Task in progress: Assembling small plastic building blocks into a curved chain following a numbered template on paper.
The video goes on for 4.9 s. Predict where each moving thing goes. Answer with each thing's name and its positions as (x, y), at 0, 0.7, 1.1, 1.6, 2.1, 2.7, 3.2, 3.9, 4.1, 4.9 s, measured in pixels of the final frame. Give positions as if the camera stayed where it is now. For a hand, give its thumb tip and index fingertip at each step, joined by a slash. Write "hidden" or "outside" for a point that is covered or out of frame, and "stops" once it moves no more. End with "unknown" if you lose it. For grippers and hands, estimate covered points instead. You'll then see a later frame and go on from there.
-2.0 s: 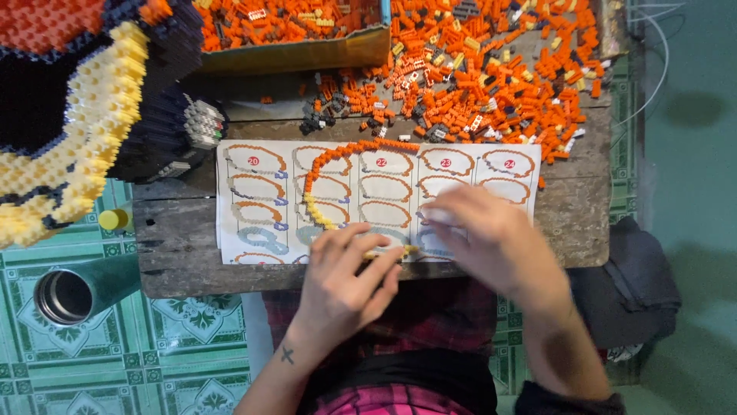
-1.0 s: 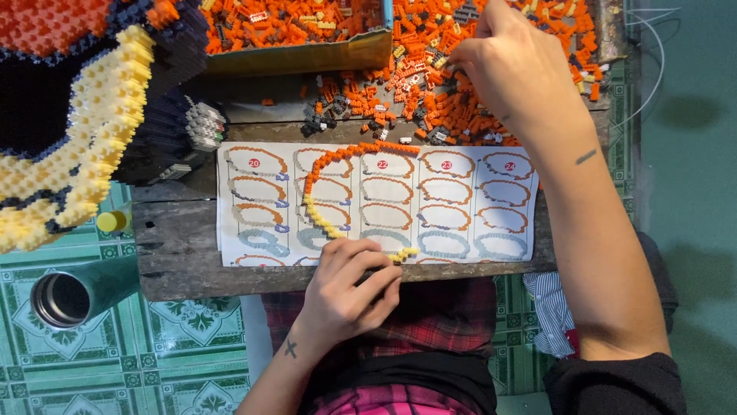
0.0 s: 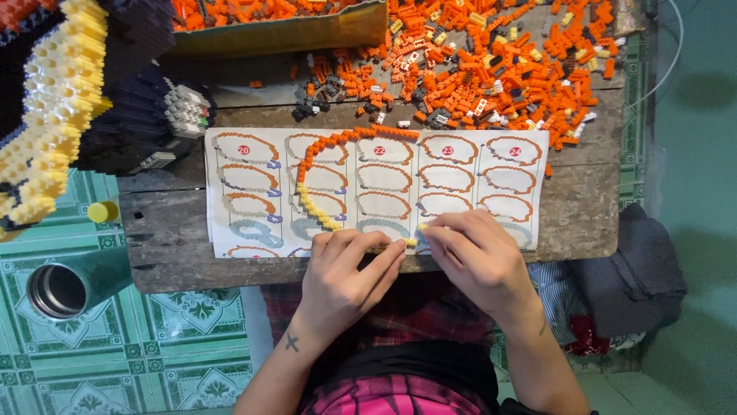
curved orange and yellow block chain: (301, 187) (302, 185) (301, 184) (300, 188) (300, 186) (296, 190) (281, 185) stops
small yellow block: hidden hidden hidden hidden hidden hidden hidden (447, 58) (448, 117) hidden
left hand: (403, 251)/(403, 246) (404, 249)/(403, 242) (405, 249)/(402, 242) (403, 251)/(404, 249) (310, 209)/(317, 202) (302, 176)/(300, 159) (280, 174)/(280, 158) (341, 243)/(345, 238) (343, 243)/(347, 241) (365, 254)/(360, 243)
right hand: (430, 230)/(423, 233) (425, 237)/(421, 242) (423, 236)/(420, 243) (423, 239)/(419, 243) (430, 242)/(427, 239) (430, 236)/(426, 239) (488, 85)/(495, 73) (464, 47)/(466, 52) (462, 117)/(458, 121) (437, 225)/(429, 226)

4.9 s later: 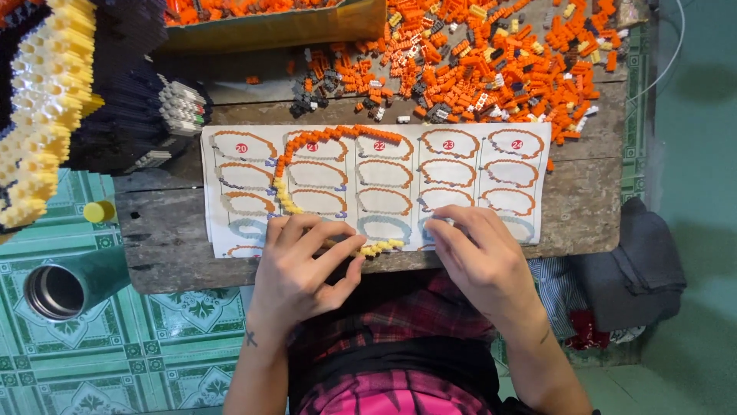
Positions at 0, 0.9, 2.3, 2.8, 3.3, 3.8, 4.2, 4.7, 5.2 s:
small yellow block: hidden (424, 227) (399, 242) (395, 244) (397, 244) (399, 242) (398, 243) (395, 242) hidden
left hand: (364, 253)/(360, 242) (385, 252)/(380, 248) (392, 244)/(389, 244) stops
right hand: (436, 223)/(429, 224) (434, 226)/(426, 232) (410, 238)/(404, 245) (405, 239)/(405, 251) (405, 250)/(405, 247) (406, 241)/(402, 247) (407, 240)/(404, 246) (408, 239)/(403, 248) (433, 222)/(426, 218)

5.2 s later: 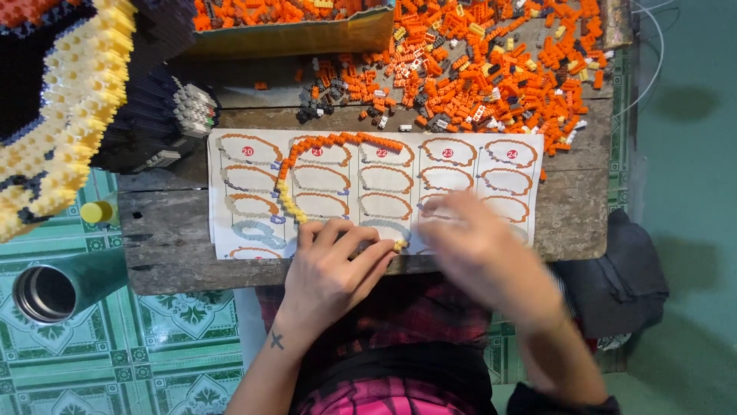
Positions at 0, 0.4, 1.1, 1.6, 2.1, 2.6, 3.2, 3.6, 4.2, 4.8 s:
small yellow block: hidden hidden hidden (433, 218) (419, 235) (414, 237) (406, 237) (406, 238) (405, 237) hidden
right hand: (433, 225)/(426, 222) (479, 31)/(484, 27) (436, 220)/(439, 213) (443, 222)/(433, 224) (431, 235)/(425, 240) (424, 236)/(416, 241) (418, 235)/(410, 240) (418, 235)/(412, 242) (417, 237)/(407, 242) (459, 150)/(454, 147)

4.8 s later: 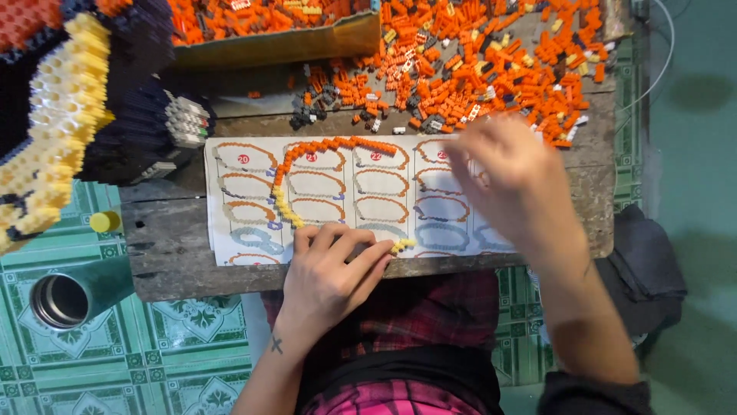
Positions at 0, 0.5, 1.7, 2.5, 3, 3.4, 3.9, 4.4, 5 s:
small yellow block: hidden hidden (425, 238) (410, 238) (407, 239) (408, 240) hidden hidden hidden
left hand: (389, 253)/(388, 246) (388, 251)/(386, 245) (387, 251)/(401, 240) (387, 251)/(398, 241) (387, 250)/(398, 242) (388, 251)/(394, 242) (318, 166)/(320, 146) (369, 83)/(382, 88) (411, 25)/(432, 49)
right hand: (454, 152)/(448, 148) (401, 33)/(402, 29) (436, 237)/(431, 244) (423, 236)/(415, 240) (422, 236)/(412, 241) (419, 239)/(413, 240) (419, 241)/(414, 244) stops

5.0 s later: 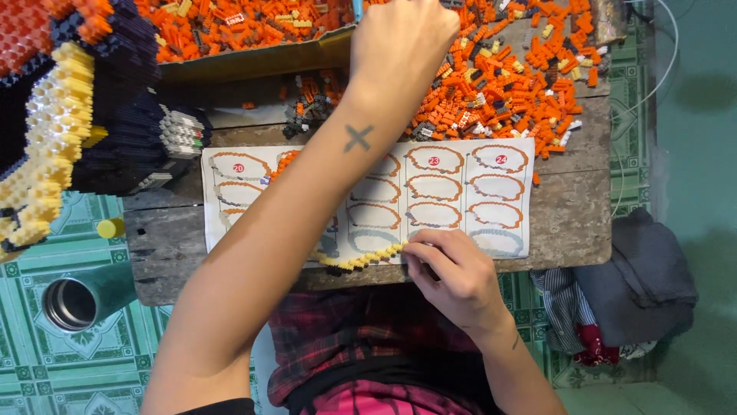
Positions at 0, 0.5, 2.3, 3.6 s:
right hand: (412, 248)/(408, 249) (409, 244)/(402, 249) (407, 249)/(408, 249) (432, 256)/(435, 250)

